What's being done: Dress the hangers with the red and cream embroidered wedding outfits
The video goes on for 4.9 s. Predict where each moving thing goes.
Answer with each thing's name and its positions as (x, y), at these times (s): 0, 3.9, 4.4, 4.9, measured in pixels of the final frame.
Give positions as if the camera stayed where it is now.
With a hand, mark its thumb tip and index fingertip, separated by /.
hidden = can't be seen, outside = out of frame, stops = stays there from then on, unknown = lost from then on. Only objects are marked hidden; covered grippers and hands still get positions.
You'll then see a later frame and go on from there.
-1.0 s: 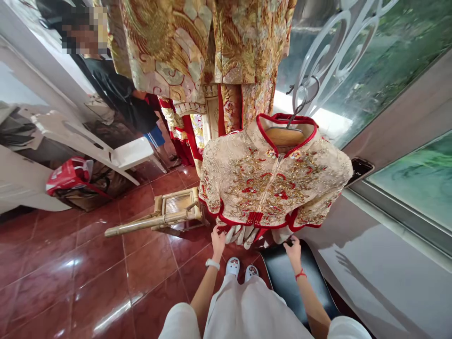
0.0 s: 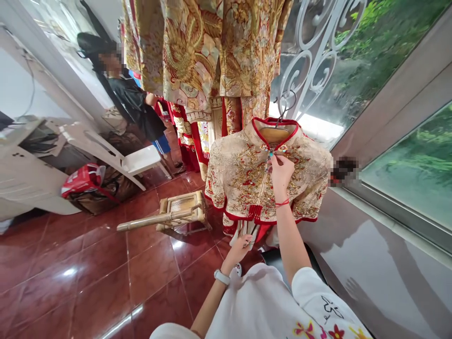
cream embroidered jacket: (267, 179) hidden (400, 325) (400, 325)
cream skirt with red trim: (246, 231) (249, 189) (268, 188) (267, 191)
left hand: (249, 244)/(256, 237) (218, 174)/(212, 177) (267, 181)/(266, 180) (257, 256)/(258, 265)

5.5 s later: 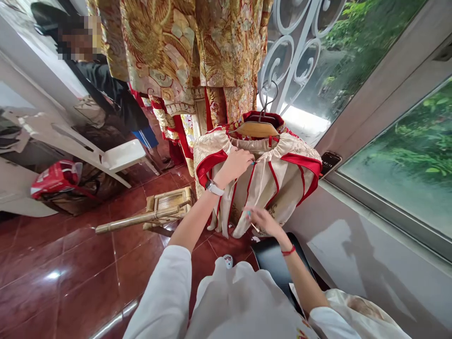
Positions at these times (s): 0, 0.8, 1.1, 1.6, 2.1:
left hand: (252, 160)/(254, 163) (255, 166)/(258, 168) (253, 167)/(256, 170) (253, 166)/(257, 169) (236, 161)/(235, 154)

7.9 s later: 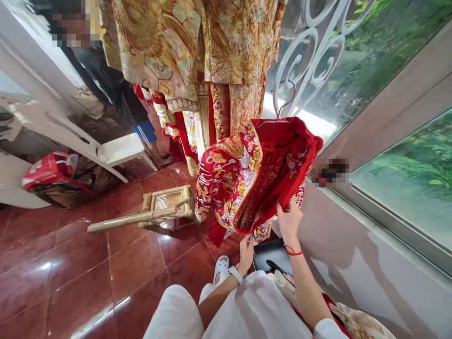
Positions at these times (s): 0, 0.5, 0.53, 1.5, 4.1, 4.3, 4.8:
red embroidered jacket: (254, 177) (256, 177) (256, 177) (259, 178) hidden hidden (347, 299)
red embroidered skirt: (268, 184) (268, 184) (268, 184) (268, 184) (243, 195) (238, 190) (241, 173)
left hand: (254, 236)/(255, 243) (255, 241)/(255, 247) (255, 241)/(255, 247) (235, 231)/(240, 233) (185, 173)/(180, 178) (186, 167)/(182, 173) (191, 174)/(188, 174)
right hand: (278, 203)/(281, 206) (273, 196)/(276, 196) (273, 196)/(276, 196) unknown

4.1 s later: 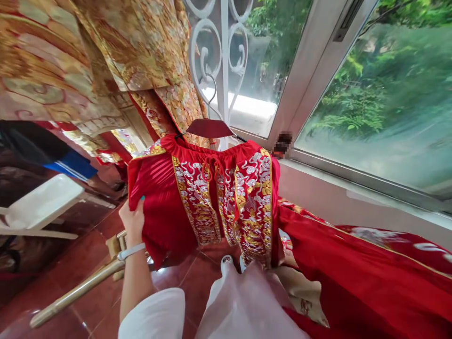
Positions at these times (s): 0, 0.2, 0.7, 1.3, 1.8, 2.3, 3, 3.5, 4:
red embroidered skirt: (208, 198) (203, 195) (200, 178) (217, 175) (217, 178) (215, 181) (219, 178) (217, 181) (220, 185)
left hand: (143, 200)/(140, 207) (144, 192)/(140, 200) (152, 198)/(148, 198) (220, 159)/(215, 157) (219, 161)/(218, 160) (238, 227)/(233, 235) (216, 189)/(217, 186) (218, 198)/(220, 199) (203, 183)/(178, 174)

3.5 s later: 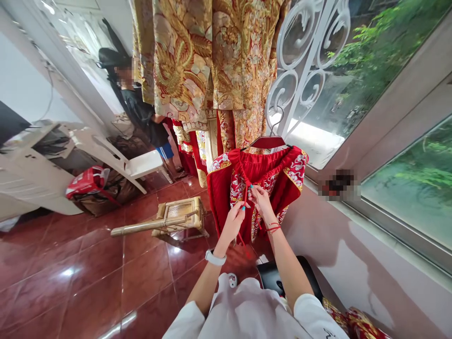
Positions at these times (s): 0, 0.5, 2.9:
red embroidered skirt: (254, 190) (257, 194) (253, 258)
left hand: (248, 206)/(249, 208) (241, 188)/(226, 173) (177, 310)/(190, 297)
right hand: (251, 186)/(252, 191) (273, 187)/(283, 182) (293, 240)/(289, 234)

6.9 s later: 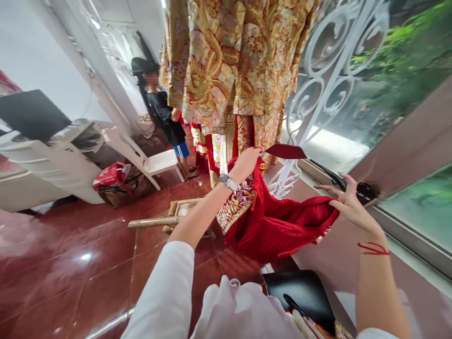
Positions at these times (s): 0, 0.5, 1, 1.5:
red embroidered skirt: (275, 221) (294, 217) (293, 216) (270, 212)
right hand: (328, 206)/(333, 182) (360, 183)/(343, 181) (386, 173)/(356, 163) (323, 206)/(297, 183)

